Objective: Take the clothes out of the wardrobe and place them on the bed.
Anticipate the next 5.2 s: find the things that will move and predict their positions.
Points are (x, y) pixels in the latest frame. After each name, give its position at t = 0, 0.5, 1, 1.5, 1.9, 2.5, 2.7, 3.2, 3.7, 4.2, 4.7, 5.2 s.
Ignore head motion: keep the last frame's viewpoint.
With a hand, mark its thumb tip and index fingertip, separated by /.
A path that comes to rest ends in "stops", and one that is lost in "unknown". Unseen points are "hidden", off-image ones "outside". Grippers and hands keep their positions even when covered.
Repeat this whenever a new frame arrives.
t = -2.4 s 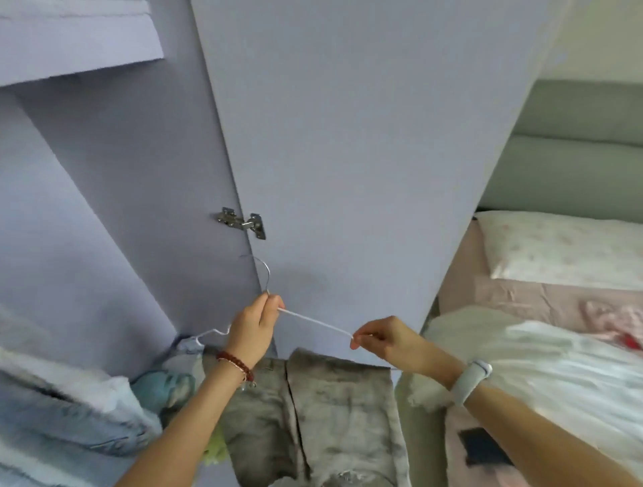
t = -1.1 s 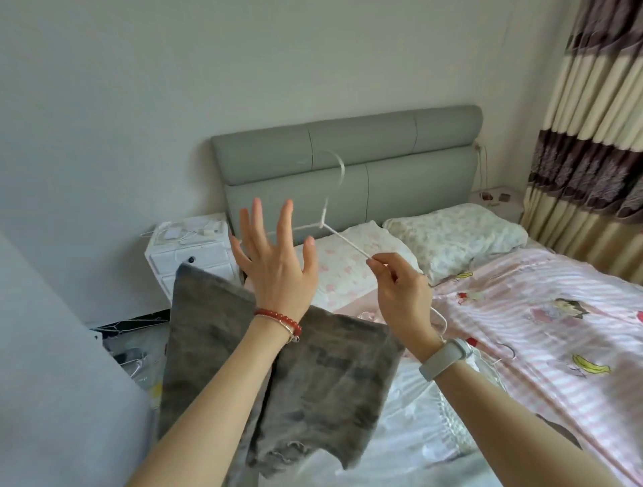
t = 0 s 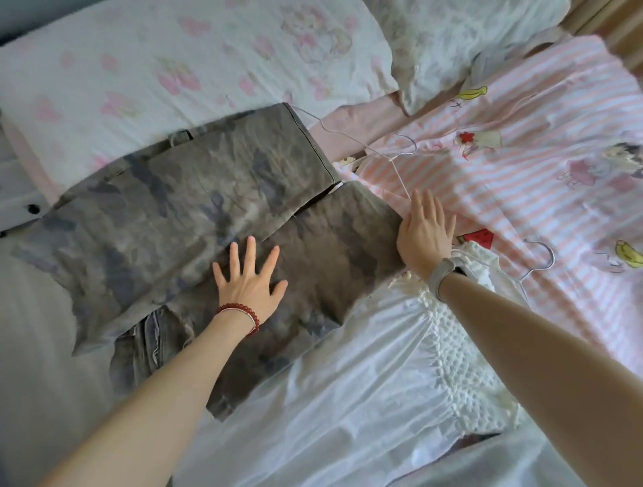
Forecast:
camouflage trousers on a white hanger: (236, 236) (237, 249) stops
left hand: (284, 277)/(273, 243) (231, 386)/(207, 329) unknown
right hand: (410, 213)/(417, 188) (371, 359)/(374, 300) unknown

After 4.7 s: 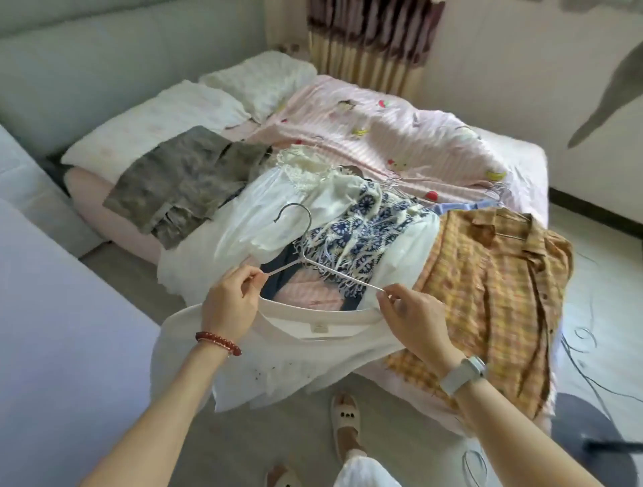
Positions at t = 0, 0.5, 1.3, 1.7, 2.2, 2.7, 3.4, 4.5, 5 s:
white embroidered sweatshirt on a hanger: (281, 362) (564, 280) (503, 263) stops
blue jeans on a teal hanger: outside outside outside outside outside outside hidden outside (223, 371)
left hand: (259, 276)/(260, 280) (526, 157)/(522, 162) (470, 218)/(466, 208) (439, 189)/(435, 181) (226, 301)/(209, 287) unknown
right hand: (380, 290)/(382, 294) outside (524, 229)/(528, 224) (476, 195)/(476, 187) (287, 249)/(273, 245) outside unknown

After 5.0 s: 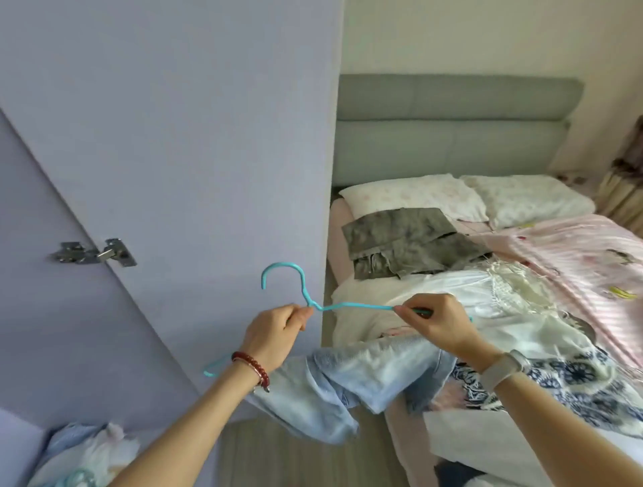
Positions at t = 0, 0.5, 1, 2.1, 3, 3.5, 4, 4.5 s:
blue jeans on a teal hanger: (347, 382) (442, 339) (457, 245) (425, 236) (408, 253) stops
left hand: (307, 305)/(299, 331) (460, 197)/(448, 211) (462, 133)/(452, 152) (446, 198)/(444, 191) (428, 236)/(428, 228) (397, 255)/(394, 246) (271, 322)/(264, 318) outside
right hand: (394, 307)/(403, 320) (554, 248)/(558, 247) (524, 170)/(519, 178) (491, 202)/(487, 211) (469, 239)/(472, 231) (438, 251)/(431, 245) (319, 300)/(305, 296) outside

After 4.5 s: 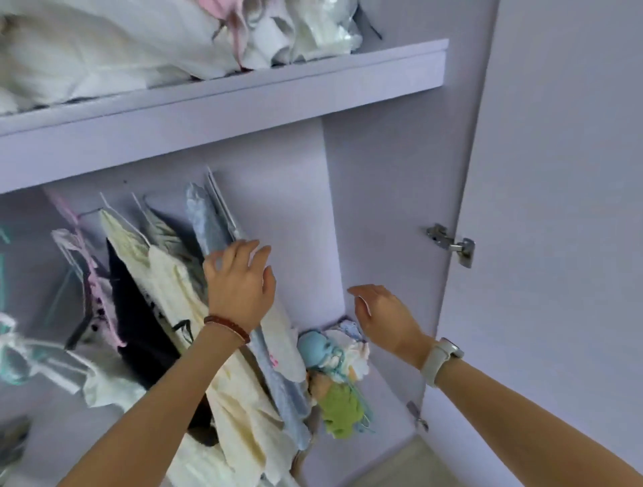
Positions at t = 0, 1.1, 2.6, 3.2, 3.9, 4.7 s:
white T-shirt with pink print on a hanger: (279, 336) (291, 290) outside outside hidden hidden
left hand: (264, 266)/(266, 252) (218, 272)/(212, 248) outside unknown
right hand: (358, 296)/(348, 284) (263, 202)/(265, 207) unknown

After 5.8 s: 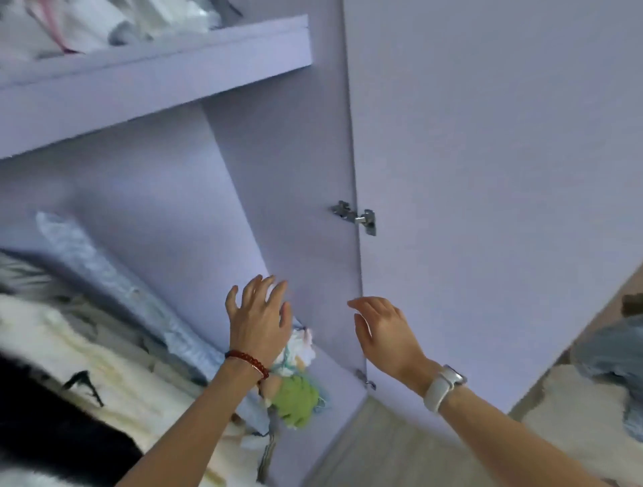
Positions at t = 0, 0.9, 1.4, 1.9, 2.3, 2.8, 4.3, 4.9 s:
blue gingham dress on a pink hanger: (151, 311) (126, 325) (126, 314) (280, 356) (503, 460) outside outside outside
left hand: (280, 307)/(281, 290) (69, 309)/(53, 289) (72, 301)/(48, 278) (256, 276)/(257, 267) (483, 379)/(477, 392) outside outside outside
right hand: (359, 314)/(349, 301) (114, 264)/(118, 256) (130, 223)/(136, 233) (340, 302)/(343, 307) (630, 470)/(626, 473) outside outside outside

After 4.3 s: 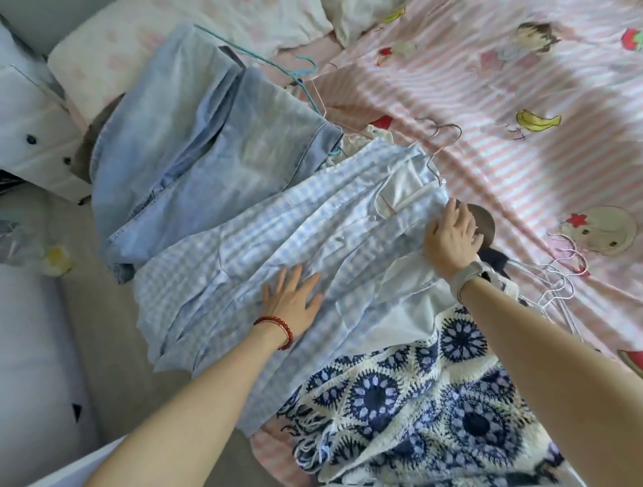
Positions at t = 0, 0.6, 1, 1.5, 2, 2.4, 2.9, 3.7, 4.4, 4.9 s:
blue gingham dress on a pink hanger: (301, 271) (324, 268) stops
beige trousers on a white hanger: outside outside outside outside outside outside outside outside (179, 456) (200, 346)
left hand: (320, 290)/(317, 268) outside/(86, 447) outside unknown
right hand: (436, 219)/(452, 198) (164, 416)/(162, 374) outside unknown

